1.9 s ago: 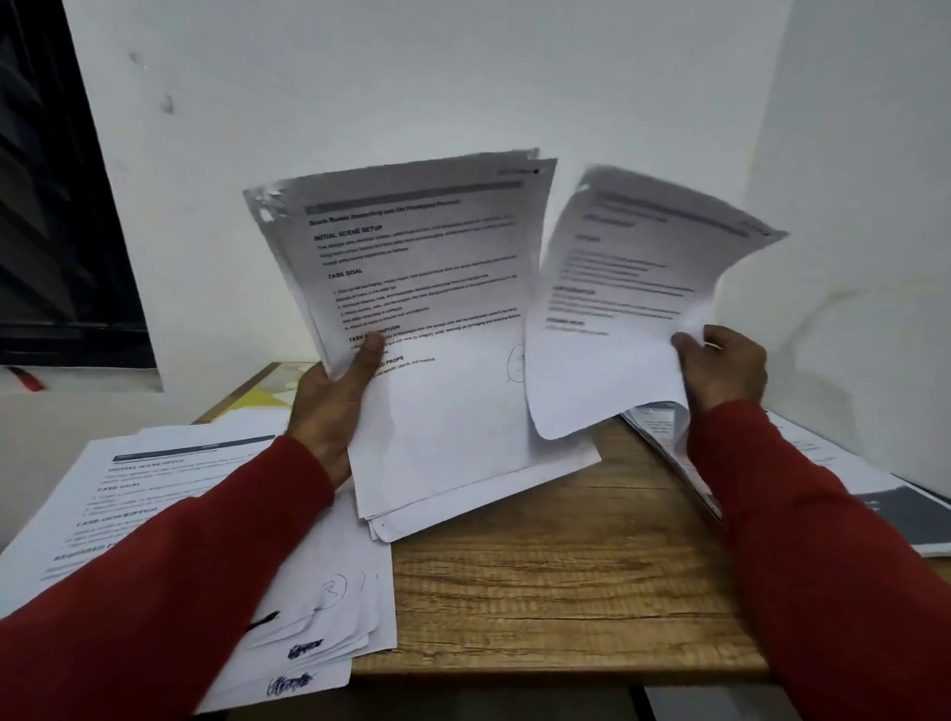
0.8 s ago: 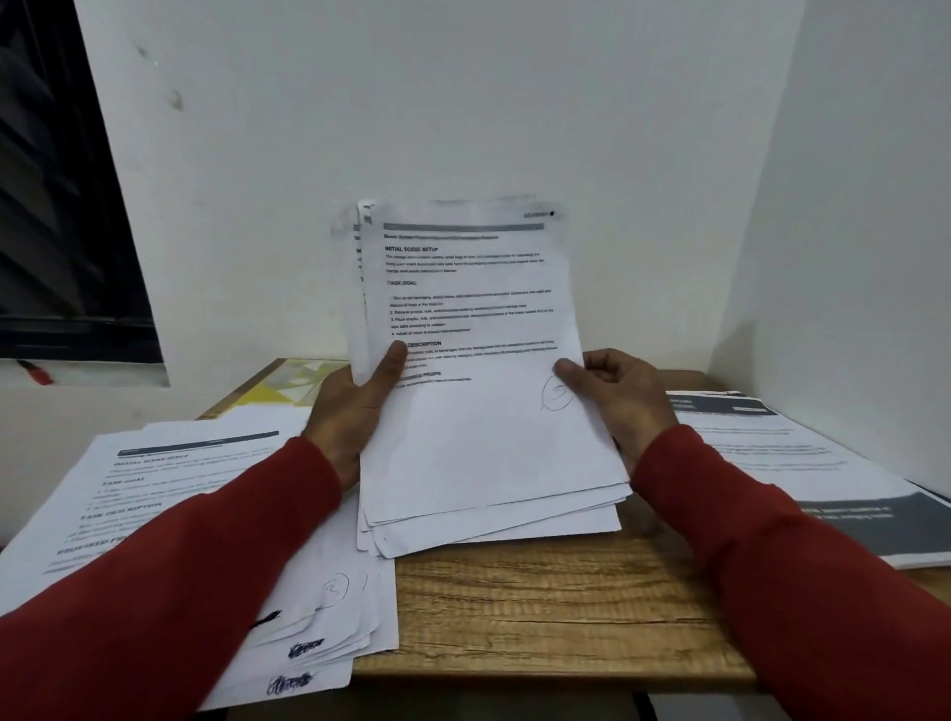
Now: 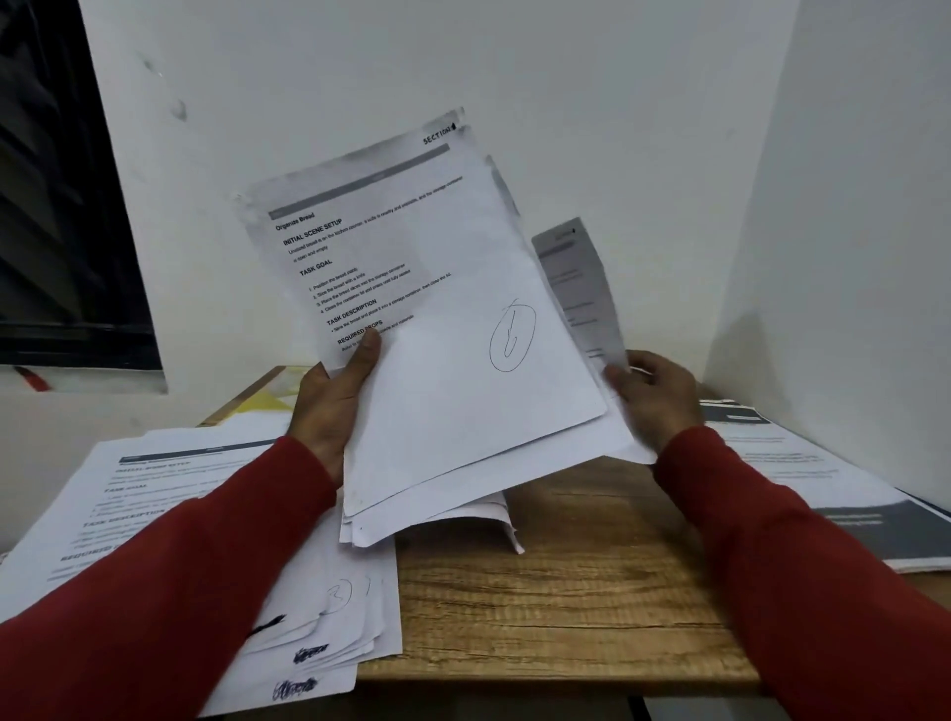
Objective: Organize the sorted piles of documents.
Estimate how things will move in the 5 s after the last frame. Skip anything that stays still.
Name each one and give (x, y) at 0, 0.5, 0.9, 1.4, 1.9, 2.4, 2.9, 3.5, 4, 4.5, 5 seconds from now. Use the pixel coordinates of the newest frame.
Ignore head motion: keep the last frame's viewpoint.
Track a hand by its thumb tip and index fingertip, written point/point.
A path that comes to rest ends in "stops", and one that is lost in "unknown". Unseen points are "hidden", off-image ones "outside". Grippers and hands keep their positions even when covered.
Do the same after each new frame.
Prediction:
paper stack with light gray headers: (438, 327) (424, 331) (468, 393) (486, 399) (442, 353) (473, 420) (532, 174) (579, 371) (618, 504) (591, 504) (559, 542)
left hand: (376, 333)/(389, 327) (378, 333)/(382, 347) (409, 373)/(417, 377) (413, 361)/(417, 348) (379, 341)/(382, 321) (401, 373)/(338, 339) (436, 212)/(407, 176) (476, 366)/(458, 328) (507, 460)/(505, 444) (493, 446)/(466, 433) (256, 445)/(251, 421)
right hand: (606, 369)/(605, 359) (574, 386)/(575, 377) (569, 361)/(554, 368) (578, 367)/(573, 376) (623, 364)/(616, 358) (562, 364)/(536, 377) (596, 262)/(606, 215) (630, 387)/(643, 356) (657, 469)/(671, 452) (625, 448)/(654, 439) (387, 472)/(416, 440)

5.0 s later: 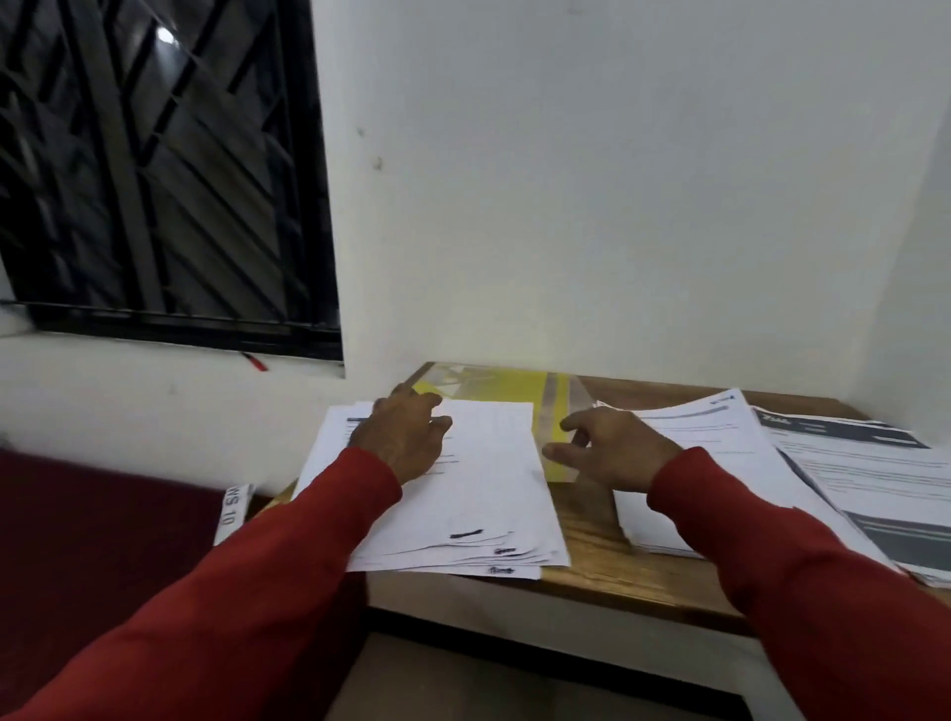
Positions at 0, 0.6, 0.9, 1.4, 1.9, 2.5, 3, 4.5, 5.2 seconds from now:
paper stack with dark headers and ink scribbles: (446, 488) (407, 490) (394, 490) (387, 486) (380, 498) (399, 430) (608, 200) (628, 243) (568, 322)
left hand: (444, 416)/(436, 399) (368, 451)/(330, 428) (373, 453)/(341, 417) (361, 455)/(334, 411) (357, 447)/(342, 428) (372, 391)/(364, 355) (526, 233)/(477, 196) (526, 306)/(510, 283) (504, 365)/(502, 367)
right hand: (543, 444)/(560, 425) (478, 467)/(521, 456) (455, 471)/(485, 438) (458, 487)/(470, 441) (465, 497)/(478, 436) (482, 434)/(502, 404) (643, 281)/(676, 232) (619, 331)/(647, 292) (601, 380)/(611, 354)

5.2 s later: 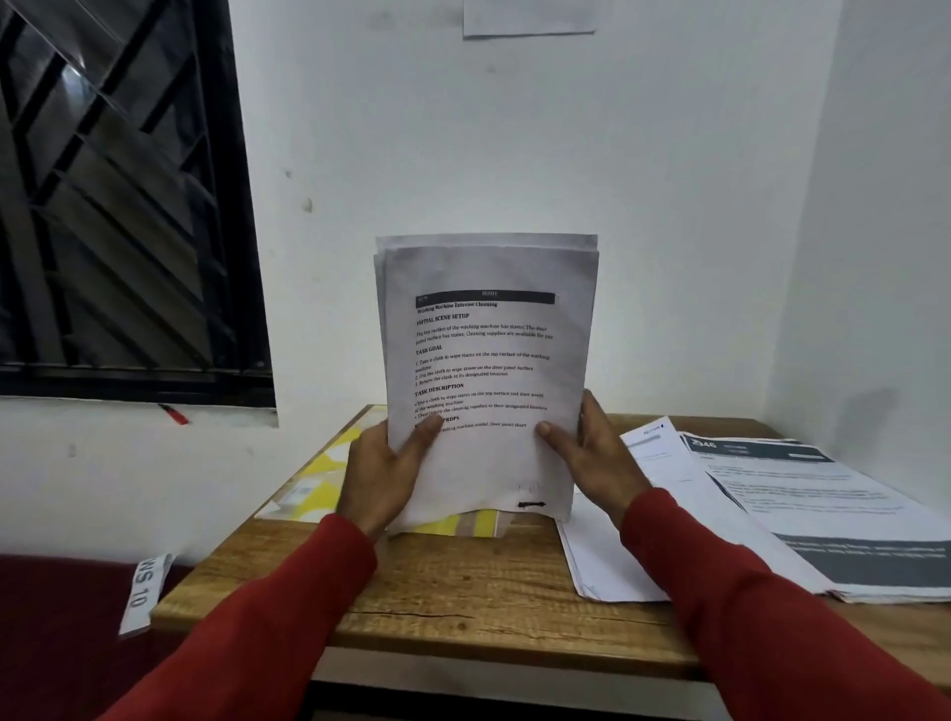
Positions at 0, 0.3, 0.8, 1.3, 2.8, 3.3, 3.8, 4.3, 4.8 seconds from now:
paper stack with dark headers and ink scribbles: (484, 379) (502, 337) (532, 403) (525, 407) (504, 394) (509, 374) (518, 393) (506, 371) (509, 383)
left hand: (438, 411)/(437, 413) (458, 358)/(461, 359) (490, 409)/(492, 407) (481, 399)/(492, 404) (468, 392)/(477, 395) (460, 385)/(469, 385) (469, 395)/(473, 398) (457, 385)/(467, 383) (457, 389)/(465, 390)
right hand: (537, 420)/(545, 393) (561, 372)/(564, 350) (587, 413)/(591, 408) (678, 383)/(673, 401) (658, 389)/(659, 385) (649, 394)/(646, 378) (590, 410)/(601, 410) (748, 396)/(746, 399) (605, 398)/(594, 391)

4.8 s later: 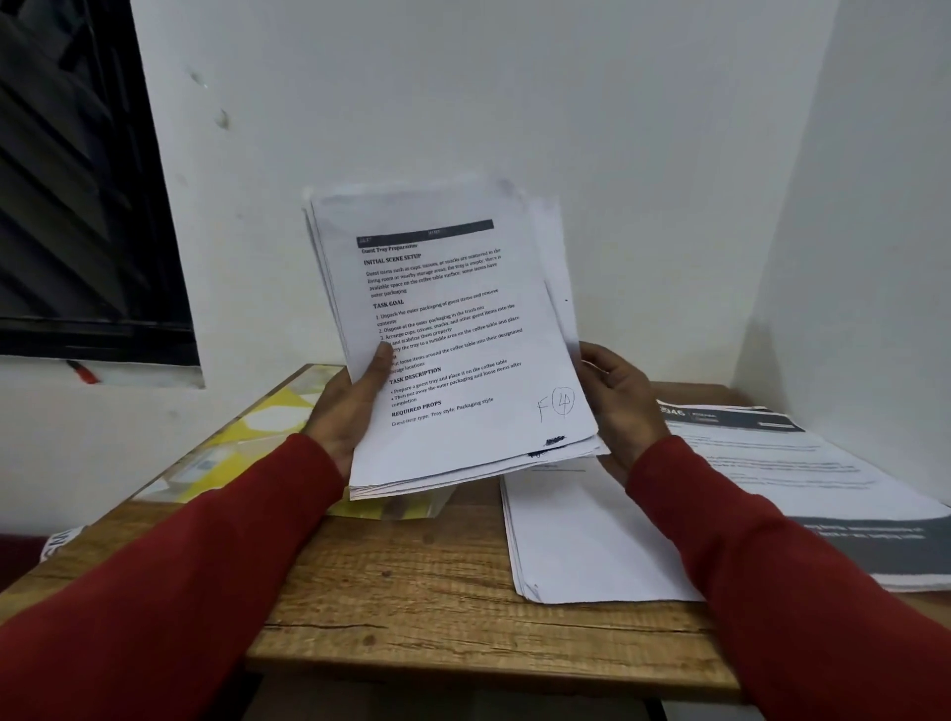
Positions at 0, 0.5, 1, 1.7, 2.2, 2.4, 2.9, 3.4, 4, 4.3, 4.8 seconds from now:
paper stack with dark headers and ink scribbles: (453, 339) (476, 344) (447, 319) (482, 353) (444, 315) (453, 333) (460, 371) (473, 381) (446, 336) (465, 369) (484, 375)
left hand: (390, 345)/(403, 347) (405, 357)/(413, 357) (386, 341)/(396, 335) (408, 354)/(419, 358) (388, 336)/(400, 334) (389, 343)/(402, 340) (399, 352)/(405, 356) (411, 355)/(421, 353) (379, 336)/(389, 333) (404, 351)/(413, 354) (420, 362)/(429, 363)
right hand: (565, 358)/(553, 350) (583, 364)/(579, 369) (627, 359)/(623, 342) (566, 372)/(568, 386) (671, 365)/(679, 361) (565, 363)/(562, 348) (571, 334)/(549, 345) (590, 346)/(611, 387) (595, 359)/(583, 344) (577, 338)/(552, 353) (571, 358)/(574, 363)

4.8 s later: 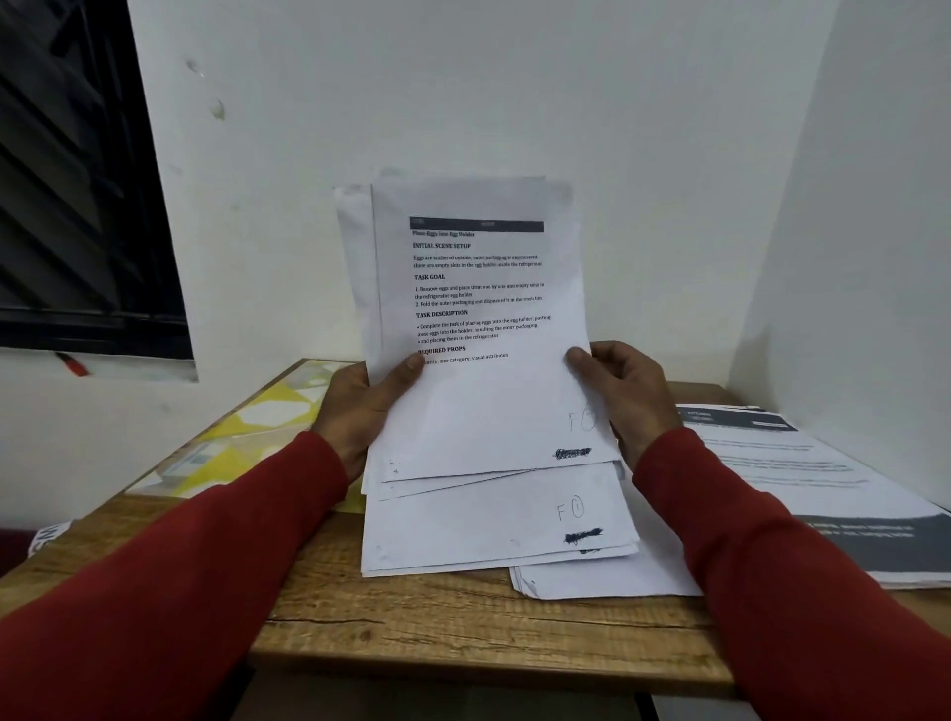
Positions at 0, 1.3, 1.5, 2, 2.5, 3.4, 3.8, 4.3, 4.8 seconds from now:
paper stack with dark headers and ink scribbles: (483, 372) (472, 387) (482, 389) (454, 399) (453, 362) (463, 393) (463, 399) (463, 404) (384, 320)
left hand: (419, 357)/(428, 359) (415, 364)/(420, 363) (421, 360)/(429, 365) (404, 346)/(404, 314) (378, 337)/(379, 313) (389, 370)/(394, 339) (387, 378)/(360, 348) (391, 334)/(350, 299) (309, 227)/(249, 167)
right hand: (570, 356)/(572, 361) (578, 333)/(554, 354) (551, 377)/(557, 367) (674, 355)/(677, 336) (576, 379)/(569, 357) (566, 379)/(560, 354) (554, 382)/(546, 361) (523, 383)/(530, 349) (465, 304)/(500, 260)

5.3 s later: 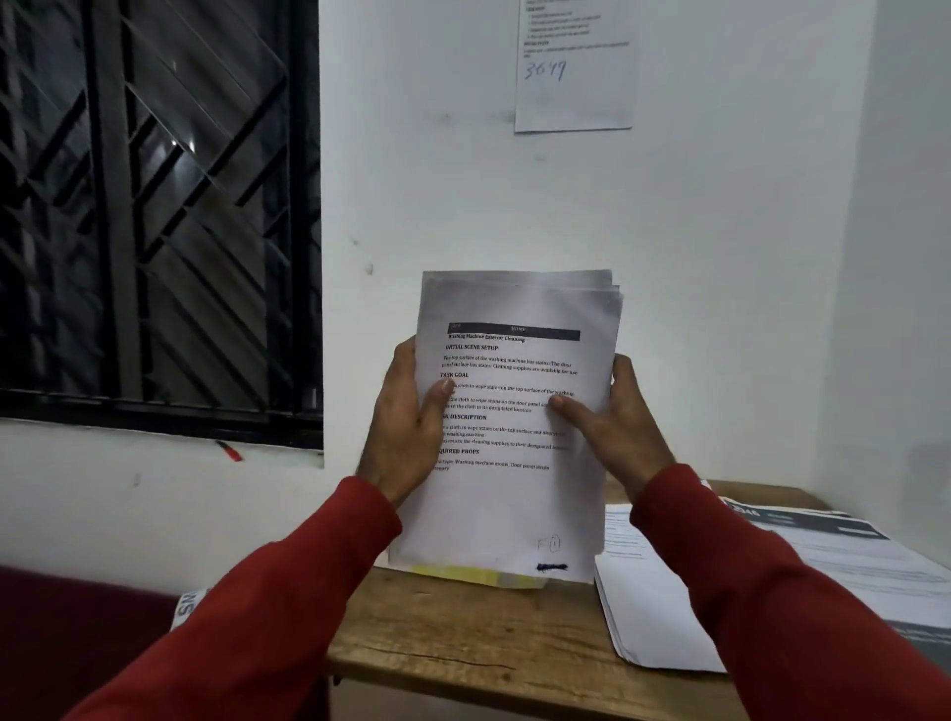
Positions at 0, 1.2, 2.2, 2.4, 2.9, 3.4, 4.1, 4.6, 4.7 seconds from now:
paper stack with dark headers and ink scribbles: (508, 424) (510, 393) (503, 572) (504, 575) (492, 571) (548, 459) (669, 446) (612, 461) (586, 477)
left hand: (448, 381)/(435, 348) (440, 399)/(428, 373) (447, 551)/(441, 515) (448, 558)/(446, 526) (440, 546)/(434, 527) (489, 457)/(475, 438) (598, 477)/(597, 453) (539, 432)/(539, 426) (515, 409)/(516, 407)
right hand: (555, 399)/(581, 369) (559, 409)/(576, 388) (563, 561)/(558, 534) (563, 559)/(565, 561) (566, 529)/(581, 511) (604, 447)/(610, 417) (721, 470)/(736, 438) (662, 493)/(662, 458) (641, 507)/(637, 469)

